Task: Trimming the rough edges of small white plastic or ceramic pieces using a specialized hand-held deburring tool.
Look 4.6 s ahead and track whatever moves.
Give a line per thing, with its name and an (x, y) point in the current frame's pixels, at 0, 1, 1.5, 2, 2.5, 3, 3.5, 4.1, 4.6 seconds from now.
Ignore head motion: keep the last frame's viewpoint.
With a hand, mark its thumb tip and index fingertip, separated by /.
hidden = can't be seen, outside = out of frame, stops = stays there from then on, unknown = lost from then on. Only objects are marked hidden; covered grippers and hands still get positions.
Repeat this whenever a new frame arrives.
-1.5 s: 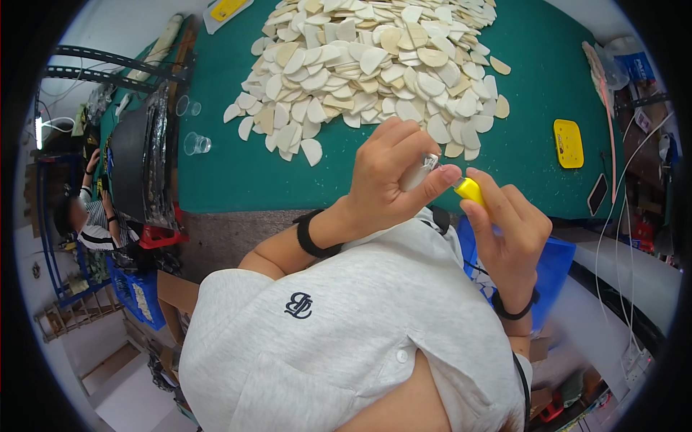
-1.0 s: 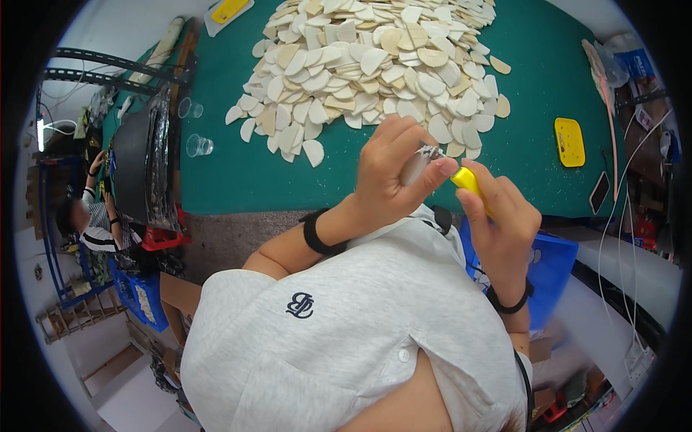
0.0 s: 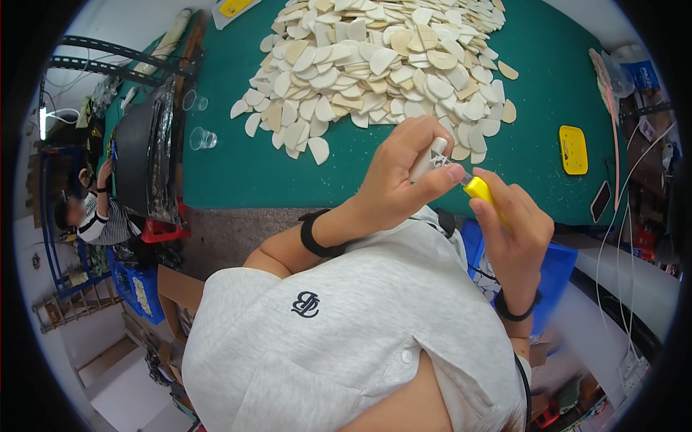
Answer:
yellow utility knife: (478, 190) (478, 192) (477, 185) (506, 174) (459, 182) (539, 262) (458, 174) (459, 167) (513, 159)
white half-round piece: (428, 159) (429, 164) (425, 166) (407, 155) (451, 164) (521, 267) hidden hidden hidden
white half-round piece: (318, 150) (318, 150) (318, 150) (318, 150) (318, 150) (317, 150) (314, 151) (401, 178) (487, 207)
left hand: (457, 173)/(442, 158) (462, 180)/(438, 150) (460, 175)/(431, 158) (412, 125)/(415, 161) (442, 137)/(466, 154) (329, 155)/(316, 143) (340, 150)/(320, 143) (405, 168)/(406, 150) (478, 145)/(498, 147)
right hand: (472, 199)/(482, 171) (475, 203)/(484, 177) (475, 195)/(484, 169) (502, 181)/(508, 162) (441, 183)/(464, 151) (533, 260)/(540, 258) (450, 177)/(457, 169) (448, 166)/(455, 149) (493, 165)/(483, 161)

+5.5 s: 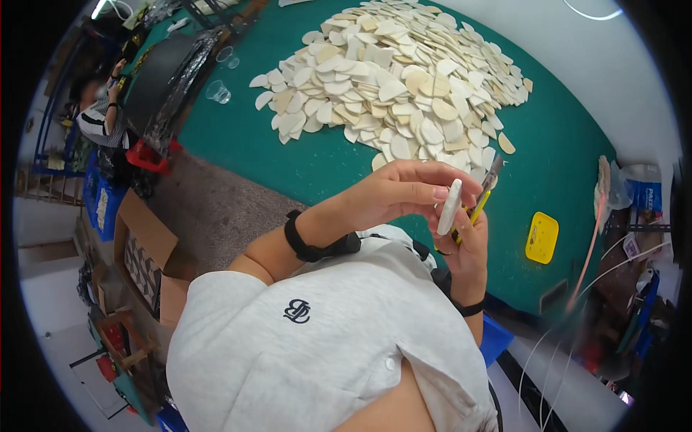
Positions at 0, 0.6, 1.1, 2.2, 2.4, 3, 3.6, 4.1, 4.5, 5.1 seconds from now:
yellow utility knife: (480, 203) (472, 193) (492, 195) (467, 213) (474, 213) (462, 214) (465, 211) (460, 216) stops
white half-round piece: (449, 207) (446, 212) (444, 171) (435, 195) (436, 191) (434, 192) (432, 189) (432, 191) (429, 195) (429, 189)
left hand: (446, 190)/(472, 192) (449, 191)/(462, 198) (443, 179)/(442, 184) (454, 197)/(432, 193) (458, 200)/(435, 187) (452, 194)/(430, 190) (455, 200)/(431, 187) (451, 199)/(429, 189) (451, 202)/(427, 193) (448, 198)/(426, 187)
right hand: (462, 206)/(442, 204) (449, 204)/(437, 197) (475, 207)/(478, 187) (462, 223)/(476, 195) (465, 221)/(480, 193) (456, 226)/(470, 199) (458, 221)/(472, 195) (456, 228)/(469, 200) stops

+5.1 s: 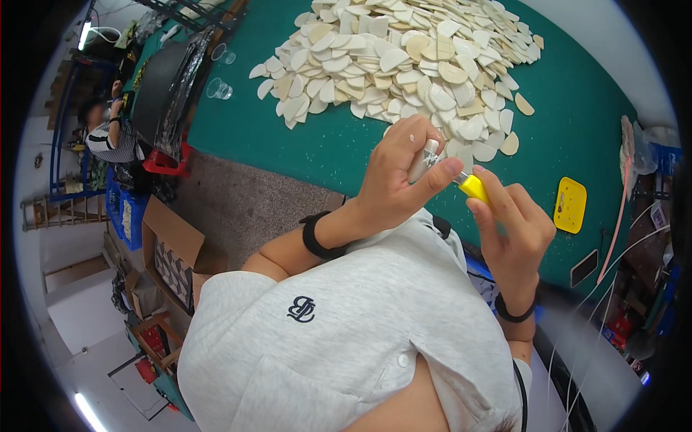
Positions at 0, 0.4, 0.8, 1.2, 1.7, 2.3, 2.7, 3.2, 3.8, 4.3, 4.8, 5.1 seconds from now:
yellow utility knife: (472, 188) (473, 187) (501, 170) (490, 176) (474, 188) (476, 188) (475, 189) (492, 176) (495, 174) (468, 187) (467, 185) (502, 163)
white half-round piece: (423, 160) (421, 164) (431, 147) (412, 154) (424, 158) (424, 162) (424, 163) (419, 162) (407, 153) (420, 158) (417, 163) (427, 145)
left hand: (457, 168)/(433, 157) (457, 169)/(433, 158) (440, 146)/(433, 167) (412, 107)/(419, 157) (453, 166)/(434, 157) (457, 171)/(433, 151) (458, 173)/(433, 150) (447, 162)/(430, 166) (398, 104)/(417, 155) (451, 164)/(432, 159) (451, 164)/(428, 165) (435, 143)/(423, 166)
right hand: (468, 201)/(480, 169) (470, 201)/(480, 169) (492, 179)/(506, 153) (483, 184)/(495, 160) (468, 200)/(481, 171) (473, 201)/(484, 171) (473, 203)/(484, 173) (487, 185)/(499, 158) (489, 182)/(500, 158) (461, 199)/(474, 170) (463, 198)/(475, 169) (494, 173)/(504, 153)

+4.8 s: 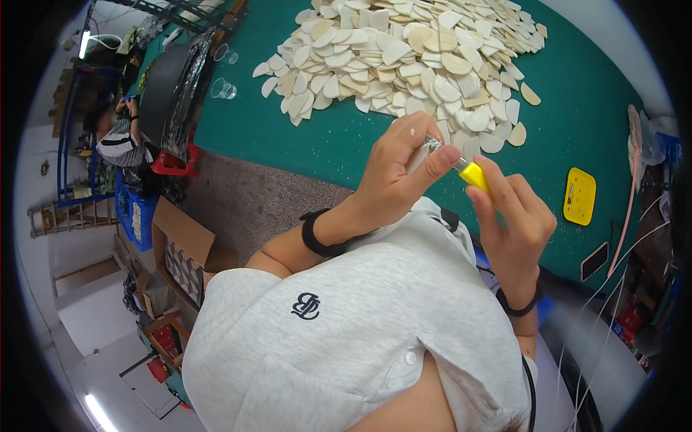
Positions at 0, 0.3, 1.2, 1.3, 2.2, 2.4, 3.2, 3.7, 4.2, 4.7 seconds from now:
yellow utility knife: (472, 176) (508, 153) (503, 202) (516, 230) (532, 159) (526, 167) (520, 177) (504, 185) (500, 177) (515, 169)
white half-round piece: (421, 154) (430, 136) (485, 202) (500, 236) hidden hidden hidden hidden hidden hidden
white half-round piece: hidden hidden hidden hidden (491, 140) (483, 164) (457, 151) (454, 154) (446, 154) (436, 145)
left hand: (455, 155)/(433, 157) (439, 134)/(427, 158) (469, 148)/(474, 156) (458, 134)/(459, 132) (486, 156)/(484, 132) (487, 149)/(497, 152) (486, 167)/(478, 142) (486, 167)/(470, 148) (481, 163)/(458, 148) (445, 113)/(450, 147)
right hand: (469, 190)/(481, 160) (500, 163)/(510, 143) (496, 203)/(507, 187) (511, 236)/(519, 224) (503, 156)/(496, 145) (497, 173)/(483, 161) (512, 186)/(521, 163) (498, 196)/(513, 166) (500, 185)/(513, 160) (511, 177)/(519, 158)

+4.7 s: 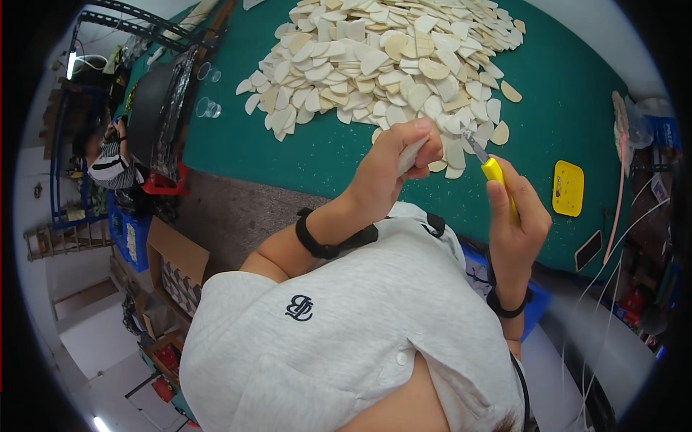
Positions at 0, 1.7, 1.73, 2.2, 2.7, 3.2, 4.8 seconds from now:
yellow utility knife: (493, 172) (469, 189) (468, 189) (492, 173) (468, 186) (470, 184) hidden
white half-round piece: (411, 156) (419, 168) (419, 168) (424, 150) (418, 157) (417, 162) (415, 170)
left hand: (418, 124)/(426, 156) (453, 174)/(430, 164) (453, 174)/(429, 164) (423, 141)/(428, 162) (447, 163)/(432, 158) (449, 164)/(428, 159) (450, 173)/(425, 164)
right hand: (490, 179)/(497, 159) (466, 201)/(476, 173) (466, 201)/(476, 173) (485, 184)/(495, 161) (465, 198)/(475, 171) (467, 197)/(478, 168) unknown

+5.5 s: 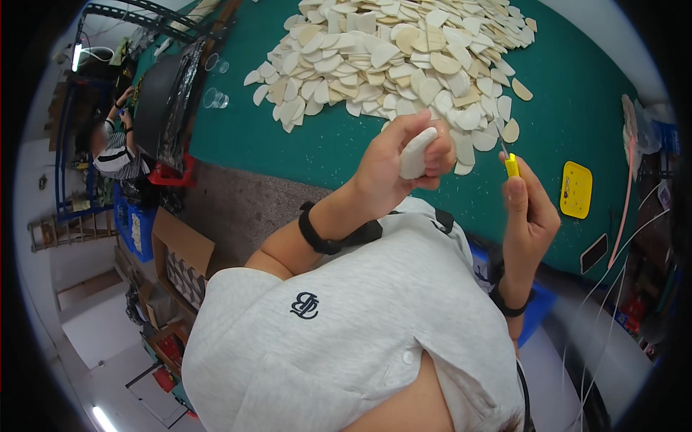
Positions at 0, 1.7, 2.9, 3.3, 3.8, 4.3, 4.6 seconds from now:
yellow utility knife: (511, 167) (423, 174) (352, 139) (341, 137) (316, 147) (320, 146) (322, 150)
white half-round piece: (416, 153) (268, 171) (283, 125) (271, 129) (273, 126) (277, 128) (277, 133)
left hand: (424, 112)/(425, 157) (258, 154)/(267, 163) (278, 95)/(300, 122) (271, 109)/(291, 124) (289, 136)/(281, 116) (291, 135)/(284, 117) (292, 139)/(288, 121)
right hand: (511, 178)/(511, 157) (423, 180)/(425, 163) (342, 148)/(351, 135) (329, 150)/(343, 131) (319, 162)/(316, 126) (323, 161)/(322, 127) (326, 164)/(326, 131)

